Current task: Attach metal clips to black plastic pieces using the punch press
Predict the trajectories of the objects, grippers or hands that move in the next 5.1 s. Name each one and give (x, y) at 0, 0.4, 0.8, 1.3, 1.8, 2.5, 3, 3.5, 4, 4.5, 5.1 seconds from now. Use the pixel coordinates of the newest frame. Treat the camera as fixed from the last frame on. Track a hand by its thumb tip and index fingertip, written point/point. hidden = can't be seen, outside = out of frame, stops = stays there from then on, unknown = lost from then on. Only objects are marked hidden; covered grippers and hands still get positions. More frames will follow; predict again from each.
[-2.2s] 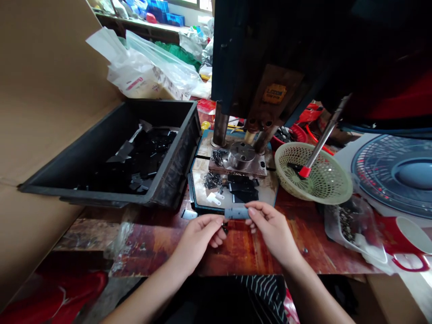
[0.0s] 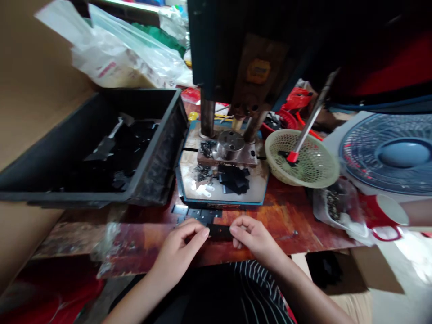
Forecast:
black plastic piece: (219, 232) (295, 209) hidden hidden hidden hidden hidden hidden hidden hidden hidden
black plastic piece: hidden hidden hidden (207, 222) (216, 229) (220, 228) (216, 224) (234, 182) hidden hidden hidden
left hand: (209, 229)/(206, 244) (226, 236)/(229, 243) (205, 239)/(208, 237) (198, 234)/(202, 216) (202, 227)/(208, 219) (207, 233)/(212, 224) (207, 234)/(208, 217) (184, 226)/(189, 218) (190, 235)/(194, 213) (191, 234)/(196, 217) (191, 232)/(194, 215)
right hand: (233, 225)/(236, 233) (296, 213)/(299, 222) (305, 198)/(302, 197) (220, 222)/(219, 217) (226, 220)/(227, 232) (232, 222)/(227, 225) (229, 230)/(229, 220) (245, 196)/(247, 187) (210, 231)/(208, 224) (210, 234)/(209, 224) (219, 223)/(216, 228)

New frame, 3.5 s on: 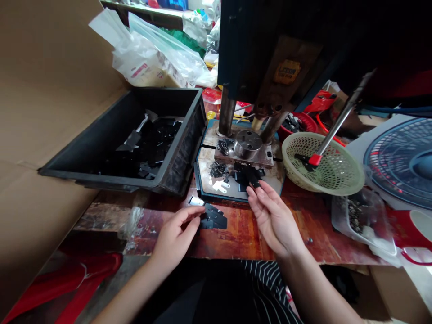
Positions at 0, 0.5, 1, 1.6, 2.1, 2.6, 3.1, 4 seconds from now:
black plastic piece: (215, 221) (211, 218) (213, 218) (219, 222) (226, 224) (226, 222) (227, 222) (243, 193)
left hand: (200, 217)/(204, 210) (203, 227)/(208, 207) (205, 226)/(210, 210) (204, 223)/(208, 208) (213, 218)/(217, 217) (214, 217)/(216, 215) (215, 216)/(218, 214) (206, 218)/(211, 217)
right hand: (260, 194)/(262, 186) (222, 225)/(220, 218) (222, 228)/(221, 218) (231, 218)/(228, 223) (239, 217)/(234, 223) (228, 230)/(229, 213) (230, 227)/(229, 217) (254, 191)/(249, 190)

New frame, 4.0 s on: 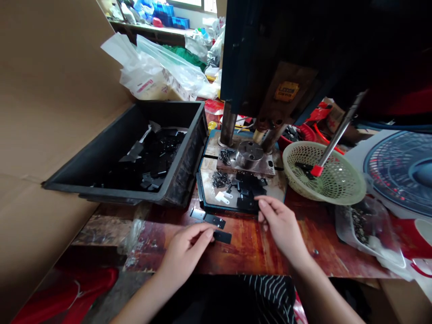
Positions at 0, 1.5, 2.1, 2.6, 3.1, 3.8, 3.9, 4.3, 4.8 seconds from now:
black plastic piece: (221, 237) (221, 232) (218, 242) (225, 235) (227, 233) (234, 228) (236, 226) (223, 234) hidden
black plastic piece: hidden (212, 250) (210, 248) (208, 250) (204, 241) (207, 234) (211, 232) (221, 236) hidden
left hand: (210, 231)/(215, 230) (210, 227)/(215, 225) (202, 244)/(206, 235) (203, 252)/(205, 240) (203, 244)/(208, 236) (204, 218)/(219, 226) (204, 216)/(223, 221) (210, 218)/(234, 221) (223, 241)/(228, 227)
right hand: (259, 202)/(253, 201) (231, 240)/(227, 231) (230, 238)/(229, 224) (231, 241)/(231, 237) (231, 238)/(234, 232) (240, 228)/(233, 228) (241, 228)/(234, 227) (226, 237)/(223, 238) (248, 205)/(249, 205)

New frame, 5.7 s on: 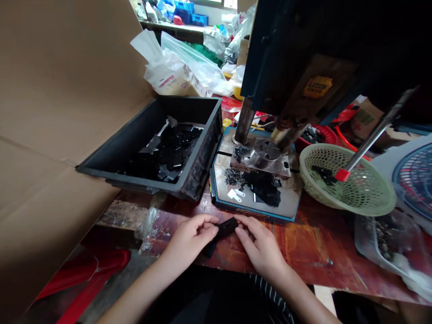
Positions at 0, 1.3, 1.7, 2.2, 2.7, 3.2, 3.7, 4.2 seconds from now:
black plastic piece: (226, 227) (254, 196) stops
black plastic piece: (210, 248) (219, 240) (236, 235) (244, 240) (246, 238) (239, 242) (242, 246) (258, 231)
left hand: (216, 227)/(218, 223) (216, 242)/(216, 236) (227, 237)/(230, 225) (236, 236)/(241, 226) (239, 242)/(239, 225) (226, 216)/(242, 219) (234, 219)/(249, 221) (249, 227)/(250, 236)
right hand: (240, 231)/(233, 219) (267, 218)/(264, 204) (251, 244)/(242, 229) (253, 240)/(248, 234) (260, 232)/(259, 242) (250, 253)/(243, 245) (248, 241)/(244, 224) (269, 222)/(267, 232)

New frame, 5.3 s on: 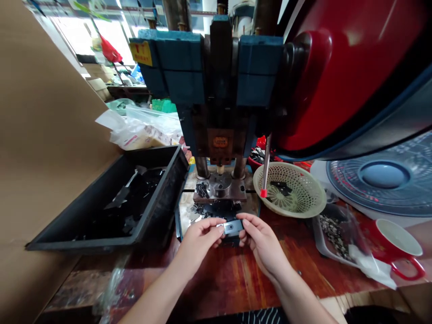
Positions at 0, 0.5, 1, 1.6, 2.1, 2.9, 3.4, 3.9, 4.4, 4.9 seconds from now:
black plastic piece: (232, 228) (226, 209) (218, 197) (217, 192) (271, 194) hidden hidden hidden hidden hidden
left hand: (224, 227)/(225, 222) (217, 210)/(220, 206) (207, 197)/(210, 192) (208, 192)/(210, 186) (199, 205)/(201, 204) (196, 218)/(198, 214) (195, 219)/(198, 215) (197, 219)/(201, 215) (215, 210)/(217, 203) (210, 215)/(214, 208)
right hand: (244, 220)/(238, 217) (235, 206)/(232, 202) (226, 202)/(225, 192) (226, 196)/(224, 186) (282, 196)/(286, 197) (327, 190)/(323, 191) (330, 168)/(328, 166) unknown

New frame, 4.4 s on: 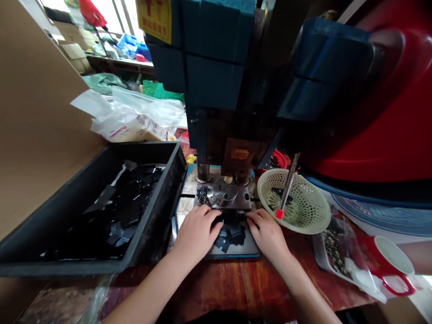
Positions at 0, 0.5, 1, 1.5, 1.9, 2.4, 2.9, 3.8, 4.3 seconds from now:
black plastic piece: hidden (225, 220) (223, 217) (221, 188) (223, 187) (222, 186) (224, 189) stops
silver metal clip: hidden hidden hidden hidden hidden hidden (200, 237) (210, 197) (215, 187)
left hand: (219, 222)/(221, 214) (214, 228)/(218, 220) (214, 228)/(219, 225) (219, 187)/(220, 183) (219, 186)/(224, 180) (220, 184)/(224, 179) (196, 259)/(204, 242) (207, 203)/(209, 199) (215, 186)/(218, 185)
right hand: (251, 219)/(244, 216) (249, 221)/(244, 219) (231, 221)/(229, 221) (230, 186)/(229, 184) (230, 186)/(228, 184) (232, 185)/(230, 182) (253, 231)/(250, 219) (228, 187)/(227, 189) (226, 197)/(223, 189)

